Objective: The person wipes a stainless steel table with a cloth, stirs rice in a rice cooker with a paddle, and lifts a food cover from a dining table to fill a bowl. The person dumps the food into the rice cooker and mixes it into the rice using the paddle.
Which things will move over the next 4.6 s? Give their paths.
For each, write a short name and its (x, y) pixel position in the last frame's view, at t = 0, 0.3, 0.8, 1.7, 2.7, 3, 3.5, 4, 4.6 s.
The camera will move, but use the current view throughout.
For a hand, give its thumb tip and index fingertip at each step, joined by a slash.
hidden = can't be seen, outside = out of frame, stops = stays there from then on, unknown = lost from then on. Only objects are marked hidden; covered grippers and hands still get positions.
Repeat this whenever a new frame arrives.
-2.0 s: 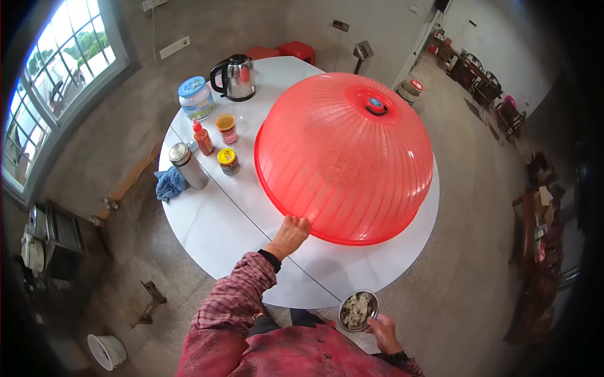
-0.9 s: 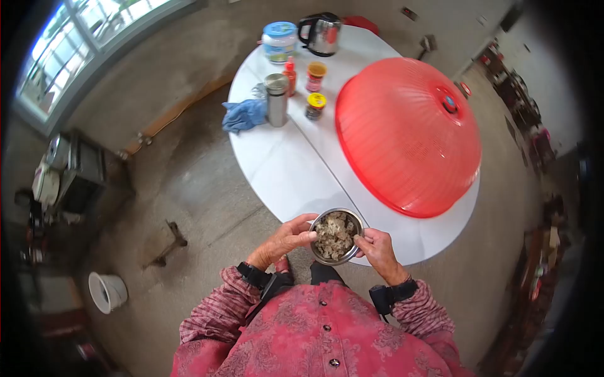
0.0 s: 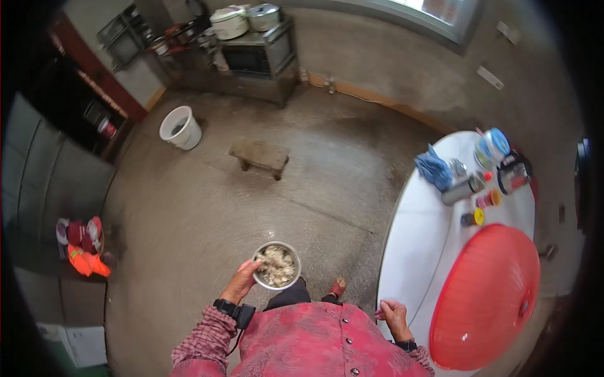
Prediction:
small steel bowl: (277, 266) (224, 264) (212, 232) (153, 163) (150, 85) (152, 70) (159, 47) (161, 37) (160, 37)
left hand: (261, 259)/(266, 255) (208, 261)/(214, 258) (196, 230)/(203, 228) (141, 164)/(148, 161) (142, 87)/(147, 86) (145, 71)/(150, 70) (153, 47)/(157, 47) (156, 37)/(160, 37) (155, 36)/(159, 37)
right hand: (383, 300)/(379, 301) (360, 277)/(358, 278) (346, 246)/(350, 248) (233, 105)/(236, 110) (217, 79)/(220, 81) (196, 46)/(198, 47) (186, 20)/(190, 18) (189, 22)/(192, 21) (191, 25)/(192, 25)

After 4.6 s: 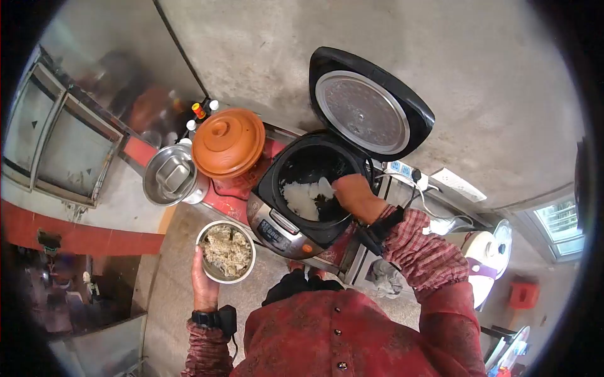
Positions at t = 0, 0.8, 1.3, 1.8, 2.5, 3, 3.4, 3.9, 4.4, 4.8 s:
small steel bowl: (226, 252) (264, 196) (309, 171) (319, 177) (317, 183) (321, 185) (317, 165) (323, 156) (331, 161) (326, 145)
white rice paddle: (327, 189) (345, 175) (337, 169) (338, 180) (335, 183) (338, 185) (331, 189) (351, 185) (340, 176) (342, 182)
left hand: (196, 245)/(210, 235) (235, 183)/(246, 178) (297, 156)/(301, 154) (314, 151)/(318, 157) (321, 155)/(322, 162) (328, 163)/(325, 166) (316, 148)/(321, 143) (319, 139)/(326, 133) (329, 143)/(334, 136) (320, 129)/(325, 122)
right hand: (337, 191)/(337, 188) (372, 193)/(368, 186) (362, 210)/(358, 185) (358, 207)/(354, 190) (359, 220)/(354, 198) (360, 223)/(355, 199) (359, 230)/(352, 201) (373, 221)/(371, 202) (362, 210)/(357, 189) (366, 219)/(362, 203)

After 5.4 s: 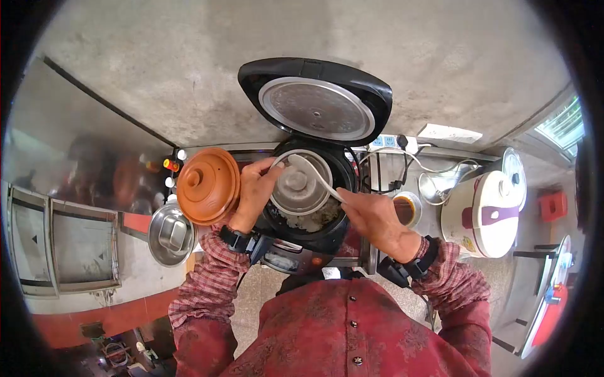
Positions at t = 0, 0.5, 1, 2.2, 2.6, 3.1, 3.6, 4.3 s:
small steel bowl: (300, 182) (297, 182) (301, 184) (297, 187) (274, 194) (270, 204) (216, 260) (247, 250)
white rice paddle: (314, 174) (319, 191) (311, 197) (313, 191) (309, 187) (297, 209) (306, 206) (295, 184)
left hand: (282, 164)/(285, 159) (280, 166)/(281, 158) (280, 169)/(282, 158) (272, 174)/(275, 160) (251, 177)/(253, 170) (249, 189)/(249, 184) (199, 257)/(199, 257) (236, 253)/(236, 249)
right hand: (349, 205)/(342, 188) (358, 226)/(346, 207) (351, 226)/(338, 207) (359, 221)/(344, 204) (364, 221)/(346, 201) (345, 230)/(328, 215) (337, 211)/(335, 208) (322, 191)/(319, 188)

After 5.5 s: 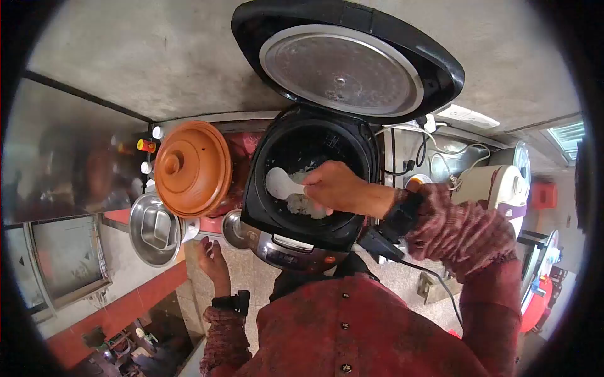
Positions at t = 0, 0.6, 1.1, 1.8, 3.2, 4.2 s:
white rice paddle: (286, 185) (293, 189) (297, 179) (333, 160) (316, 177) (317, 168)
left hand: (216, 241)/(208, 236) (255, 203)/(242, 185) (262, 204)/(247, 181) (264, 203)/(248, 175) (266, 204)/(255, 177) (266, 204)/(255, 177)
right hand: (313, 190)/(314, 198) (312, 188)/(315, 192) (316, 185)/(314, 187) (356, 163)/(357, 162) (340, 180)/(338, 186) (340, 179)/(336, 175)

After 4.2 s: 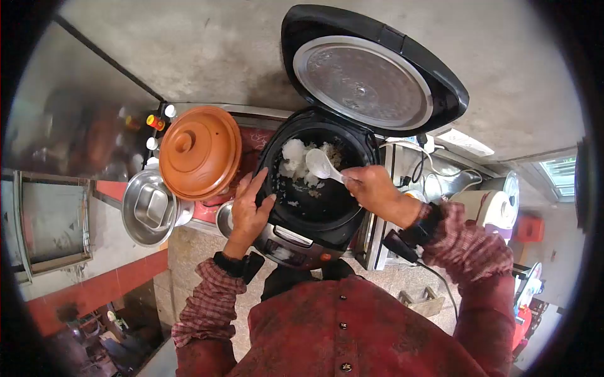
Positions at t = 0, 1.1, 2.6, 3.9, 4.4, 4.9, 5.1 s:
white rice paddle: (326, 168) (317, 151) (331, 164) (328, 176) (325, 167) (316, 167) (303, 176)
right hand: (346, 180)/(342, 177) (344, 167)/(339, 158) (349, 168)/(347, 167) (356, 193)/(354, 190) (347, 185)/(343, 180) (346, 183)/(339, 176) (329, 193)/(324, 187)

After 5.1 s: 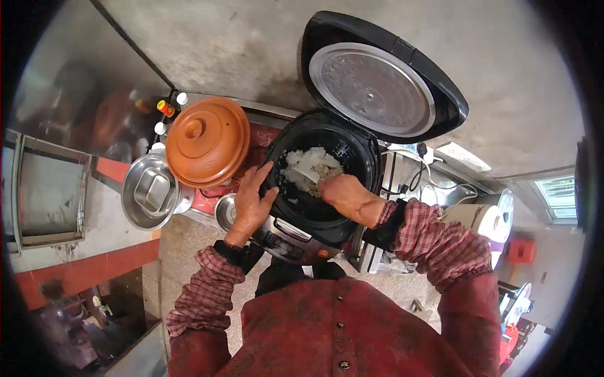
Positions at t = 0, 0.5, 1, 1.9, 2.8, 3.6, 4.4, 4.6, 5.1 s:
white rice paddle: (307, 173) (301, 163) (307, 202) (304, 179) (299, 179) (306, 176) (306, 166) (304, 166) (349, 152)
right hand: (331, 191)/(326, 185) (327, 176)/(321, 172) (337, 207)/(334, 208) (325, 194)/(323, 192) (323, 196)/(321, 193) (318, 189)/(319, 188) (317, 180)/(320, 178) (322, 180)/(322, 183) (374, 172)/(372, 167)

